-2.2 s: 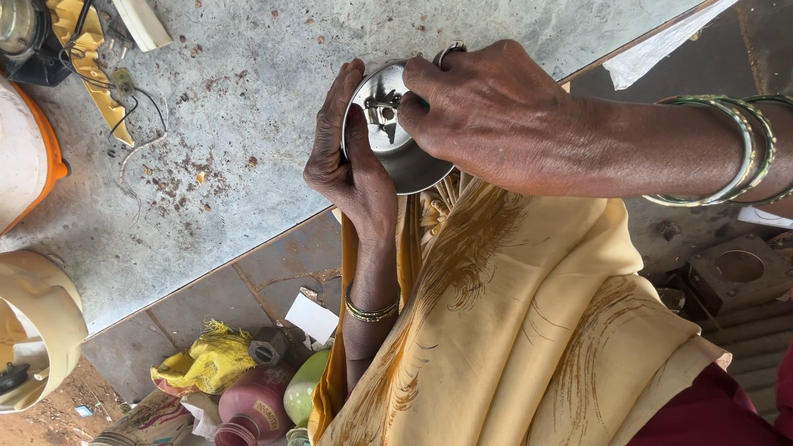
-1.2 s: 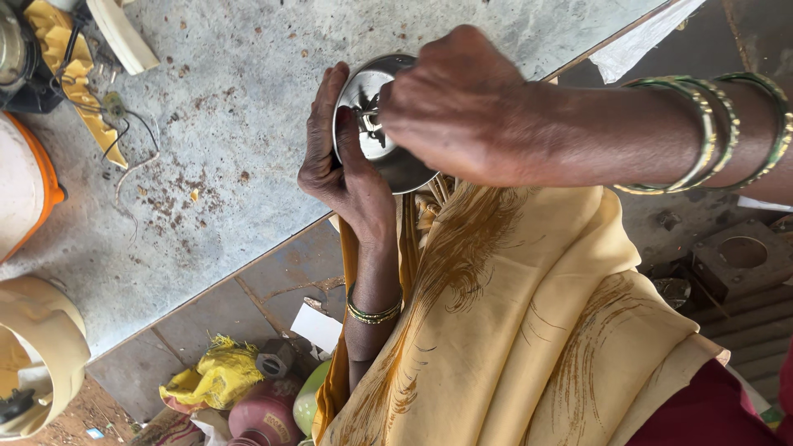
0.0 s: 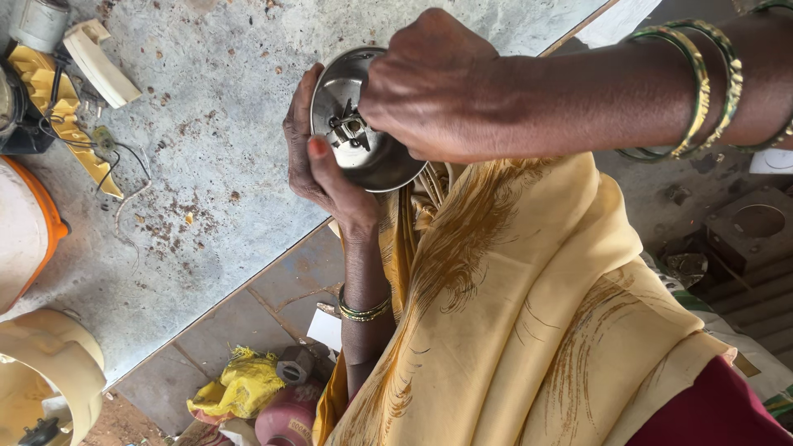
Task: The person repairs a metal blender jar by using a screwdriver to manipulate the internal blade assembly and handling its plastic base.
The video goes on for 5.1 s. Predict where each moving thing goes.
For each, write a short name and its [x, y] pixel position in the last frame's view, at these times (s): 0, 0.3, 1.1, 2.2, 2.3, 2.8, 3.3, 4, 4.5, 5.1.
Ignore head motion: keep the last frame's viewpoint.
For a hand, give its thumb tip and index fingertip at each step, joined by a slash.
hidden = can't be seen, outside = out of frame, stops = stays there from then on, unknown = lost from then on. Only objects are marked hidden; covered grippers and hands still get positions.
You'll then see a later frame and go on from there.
small green-handled screwdriver: [369, 114] [374, 115] [370, 120] [352, 122] [357, 120] [379, 107] [395, 125] [392, 136] [400, 140] [401, 145]
left hand: [311, 141]/[310, 79] [292, 150]/[321, 75] [313, 145]/[316, 76] [297, 137]/[314, 80] [312, 129]/[310, 75] [318, 134]/[308, 82] [319, 139]/[302, 81] [310, 141]/[301, 83] [314, 142]/[306, 84] [317, 148]/[312, 92]
right hand: [415, 113]/[430, 94] [416, 134]/[432, 105] [405, 127]/[450, 132] [397, 135]/[414, 132] [402, 146]/[397, 115] [419, 120]/[397, 86] [409, 133]/[399, 121] [421, 137]/[411, 134] [436, 145]/[421, 133] [435, 155]/[432, 135]

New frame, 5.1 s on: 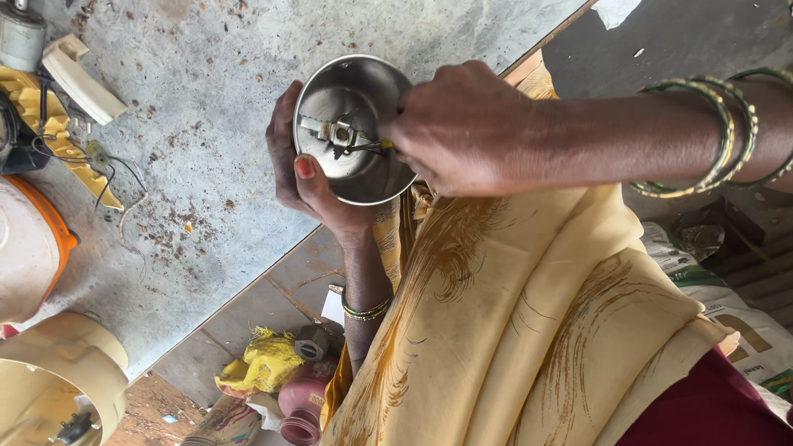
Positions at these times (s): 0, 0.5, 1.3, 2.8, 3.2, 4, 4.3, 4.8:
steel blender jar with purple base: [354, 130] [351, 135] [325, 116] [351, 139] [351, 139] [350, 140] [351, 139] [341, 134]
small green-handled screwdriver: [389, 145] [380, 143] [365, 140] [379, 146] [379, 156] [360, 151] [369, 147] [463, 49]
left hand: [299, 157]/[295, 97] [309, 143]/[313, 98] [267, 108]/[267, 65] [305, 125]/[297, 82] [306, 127]/[301, 88] [310, 123]/[303, 89] [310, 124]/[303, 90] [294, 124]/[286, 83]
right hand: [424, 154]/[420, 133] [427, 158]/[419, 153] [409, 131]/[383, 117] [429, 152]/[404, 133] [425, 162]/[405, 140] [403, 149]/[392, 127] [413, 144]/[399, 125] [520, 74]/[492, 49]

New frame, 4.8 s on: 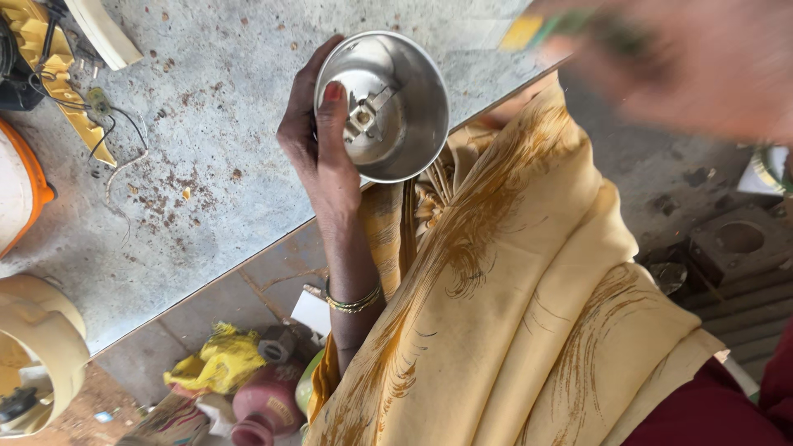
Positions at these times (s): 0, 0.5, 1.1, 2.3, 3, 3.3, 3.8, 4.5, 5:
steel blender jar with purple base: [380, 108] [378, 108] [368, 107] [385, 106] [389, 112] [399, 105] [396, 119] [422, 128] [435, 110]
small green-handled screwdriver: [545, 28] hidden hidden hidden hidden hidden outside stops
left hand: [338, 89]/[334, 48] [332, 93]/[328, 48] [329, 89]/[327, 46] [340, 81]/[347, 43] [342, 90]/[352, 52] [364, 90]/[366, 48] [355, 138]/[331, 86] [372, 226]/[320, 185] [377, 202]/[343, 169]
right hand: [568, 73]/[542, 48] outside [387, 114]/[387, 113] [407, 111]/[405, 110] [399, 120]/[380, 105] [383, 120]/[392, 111] [412, 152]/[393, 96] [429, 93]/[410, 68] [427, 68]/[410, 50]

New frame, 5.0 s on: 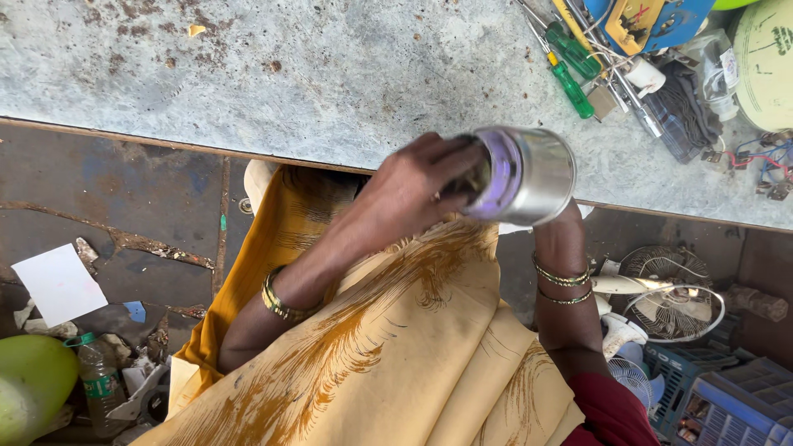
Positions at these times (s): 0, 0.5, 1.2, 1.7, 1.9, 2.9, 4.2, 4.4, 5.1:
steel blender jar with purple base: [520, 176] [499, 138] [494, 138] [484, 142] [483, 141] [468, 166] [467, 157] [466, 142] [457, 152]
left hand: [458, 191]/[475, 150] [442, 144]/[456, 113] [430, 141]/[431, 129] [427, 132]/[432, 119] [428, 131]/[431, 120] [422, 133]/[428, 138] [424, 127]/[430, 119] [423, 120]/[427, 119] [426, 119]/[425, 132]
right hand: [507, 152]/[495, 134] [501, 124]/[487, 112] [495, 131]/[486, 130] [482, 151]/[480, 136] [483, 148]/[481, 132] [451, 185]/[463, 141] [446, 165]/[448, 128] [456, 162]/[463, 120] [448, 179]/[463, 127]

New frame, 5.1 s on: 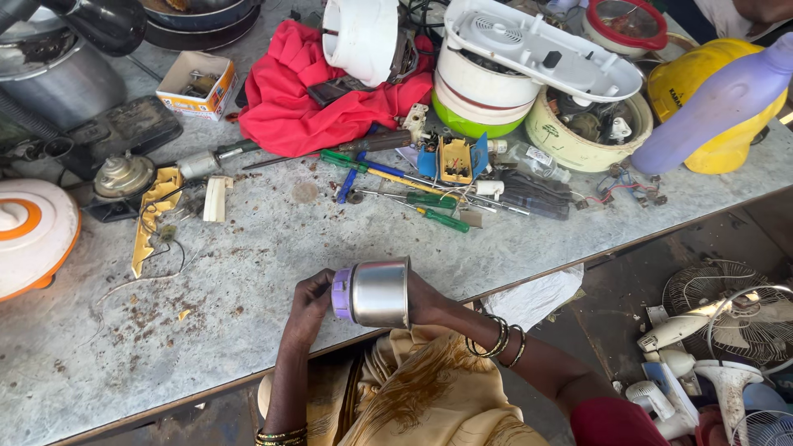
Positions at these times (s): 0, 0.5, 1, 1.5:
steel blender jar with purple base: [373, 294] [381, 283] [372, 277] [370, 276]
left hand: [341, 284]/[345, 292] [348, 295]/[352, 279] [337, 284]/[339, 270] [335, 276]/[338, 269]
right hand: [378, 315]/[370, 278] [375, 298]/[367, 277] [368, 294]/[356, 266] [373, 295]/[364, 264]

